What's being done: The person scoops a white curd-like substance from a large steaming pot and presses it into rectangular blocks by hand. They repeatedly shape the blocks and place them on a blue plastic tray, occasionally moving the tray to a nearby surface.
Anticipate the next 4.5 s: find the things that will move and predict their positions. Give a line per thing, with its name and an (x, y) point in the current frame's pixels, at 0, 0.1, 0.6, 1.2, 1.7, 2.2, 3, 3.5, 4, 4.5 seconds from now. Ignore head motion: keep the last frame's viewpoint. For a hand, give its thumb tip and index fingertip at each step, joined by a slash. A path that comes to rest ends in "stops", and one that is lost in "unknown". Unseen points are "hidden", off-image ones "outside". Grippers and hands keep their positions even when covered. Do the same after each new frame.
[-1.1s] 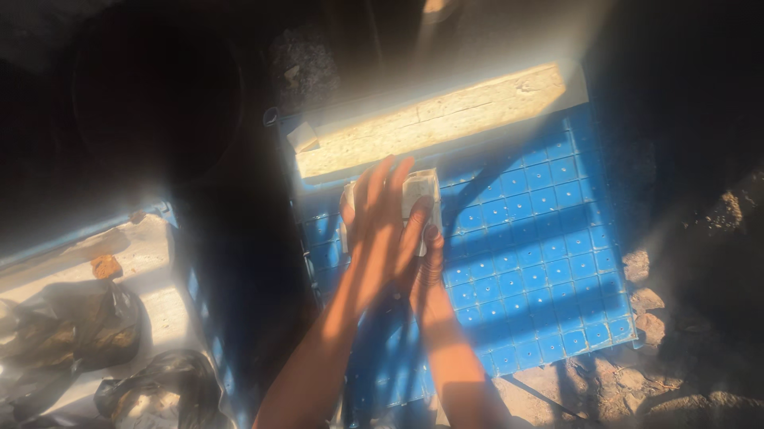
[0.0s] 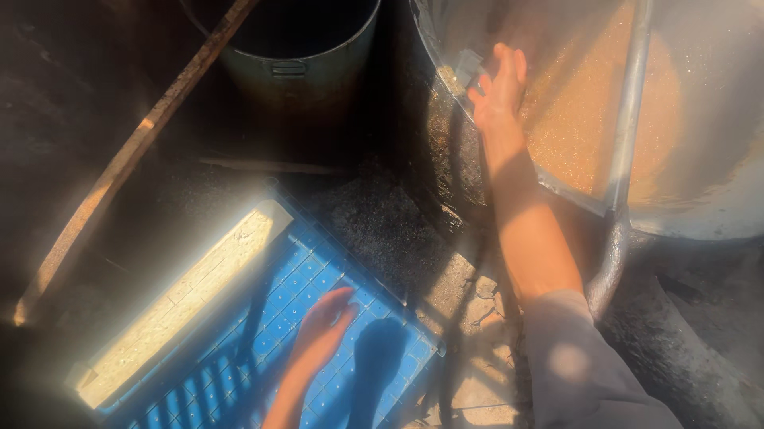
white tofu block: (257, 231) (257, 231) (257, 231) (263, 228) (199, 275) (161, 315) (150, 343) (109, 367) (74, 408) outside
white tofu block: (212, 276) (212, 276) (212, 276) (212, 276) (212, 276) (221, 266) (134, 335) (99, 364) (60, 406) outside
white tofu block: (165, 324) (165, 324) (165, 324) (165, 324) (165, 324) (170, 315) (178, 301) (147, 319) (62, 395) (31, 422)
white tofu block: (113, 372) (113, 372) (113, 372) (113, 372) (113, 372) (113, 372) (113, 372) (113, 372) (148, 343) (166, 333)
left hand: (355, 306)/(351, 290) (333, 313)/(329, 299) (278, 300)/(279, 289) (231, 237)/(225, 215) (156, 291)/(159, 253) (111, 338)/(117, 294) (87, 365)/(96, 325) (65, 373)/(71, 332) outside/(1, 398) outside
right hand: (498, 47)/(515, 47) (431, 82)/(449, 62) (255, 232)/(262, 189) (295, 189)/(268, 194) (227, 240)/(217, 234) (264, 221)/(248, 218) (184, 300)/(191, 261) (197, 278)/(157, 292) (108, 349)/(117, 315) (172, 296)/(165, 291)

